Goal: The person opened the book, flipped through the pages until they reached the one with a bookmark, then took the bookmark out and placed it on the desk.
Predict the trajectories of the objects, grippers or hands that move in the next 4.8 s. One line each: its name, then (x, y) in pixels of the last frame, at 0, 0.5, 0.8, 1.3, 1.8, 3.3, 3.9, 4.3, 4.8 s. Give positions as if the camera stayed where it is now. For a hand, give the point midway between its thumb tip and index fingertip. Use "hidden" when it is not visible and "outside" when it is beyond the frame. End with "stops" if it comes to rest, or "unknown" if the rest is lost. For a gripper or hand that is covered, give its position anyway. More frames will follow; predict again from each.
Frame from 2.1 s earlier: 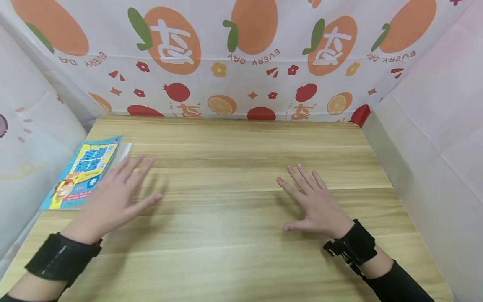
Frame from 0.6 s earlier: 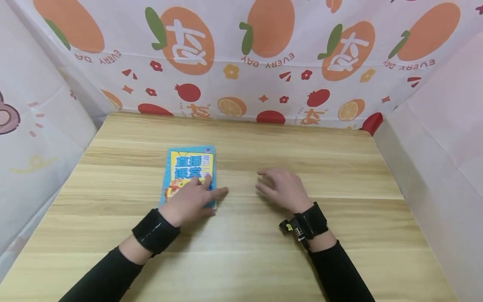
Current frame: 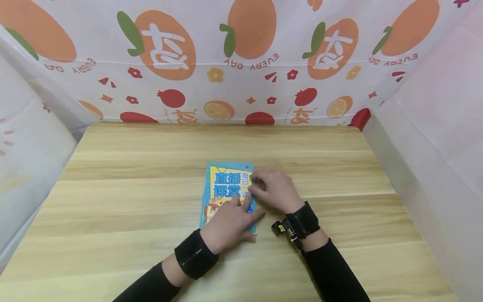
blue and yellow paperback book: (228, 195) (236, 196) (237, 197) (243, 194) (235, 185) (239, 192) (240, 192) stops
left hand: (249, 225) (252, 210) (248, 204) (235, 189) (216, 185) (216, 201) (218, 198) (222, 179) (220, 175)
right hand: (237, 183) (240, 179) (248, 172) (235, 186) (246, 188) (252, 180) (249, 175) (232, 174) (218, 184)

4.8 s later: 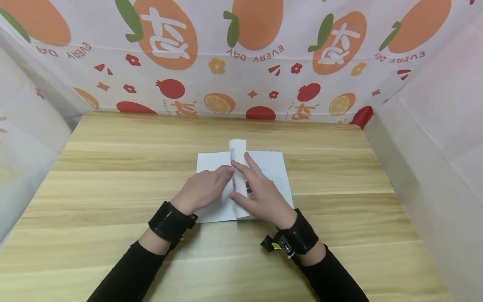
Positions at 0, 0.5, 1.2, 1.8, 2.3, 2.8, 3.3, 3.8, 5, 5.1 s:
left hand: (220, 170) (219, 170) (209, 174) (218, 184) (217, 191) (215, 180) (209, 187) stops
right hand: (218, 179) (215, 179) (218, 191) (215, 204) (244, 177) (253, 175) (252, 174) (250, 172) (238, 170) (239, 168)

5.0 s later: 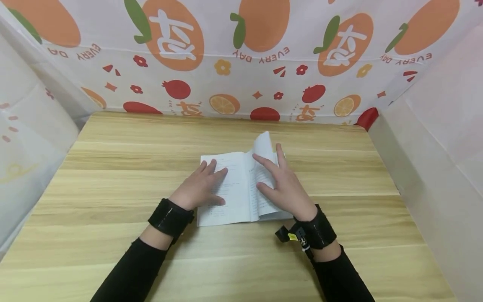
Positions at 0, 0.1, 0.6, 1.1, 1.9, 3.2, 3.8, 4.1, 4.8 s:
right hand: (243, 171) (244, 168) (233, 170) (225, 182) (220, 195) (236, 187) (257, 175) (256, 176) (252, 172)

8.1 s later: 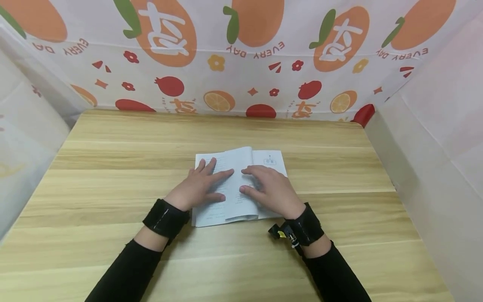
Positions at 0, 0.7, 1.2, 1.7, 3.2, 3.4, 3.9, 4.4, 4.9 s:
right hand: (228, 180) (244, 171) (251, 173) (251, 174) (239, 168) (238, 166) (236, 165) (232, 167) (240, 157)

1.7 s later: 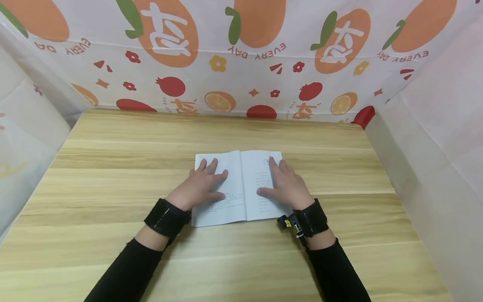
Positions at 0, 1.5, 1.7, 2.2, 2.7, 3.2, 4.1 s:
right hand: (252, 174) (240, 168) (239, 167) (237, 166) (233, 168) (241, 157) (223, 179)

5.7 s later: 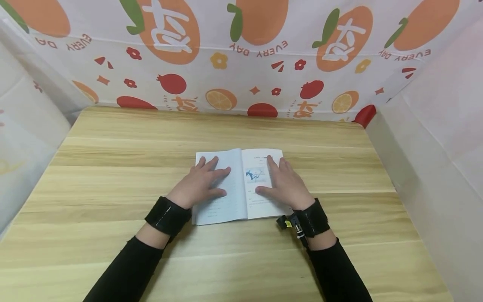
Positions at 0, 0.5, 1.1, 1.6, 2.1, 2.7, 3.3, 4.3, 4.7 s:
right hand: (250, 173) (249, 174) (247, 172) (243, 169) (241, 163) (231, 168) (221, 186) (233, 173) (237, 171)

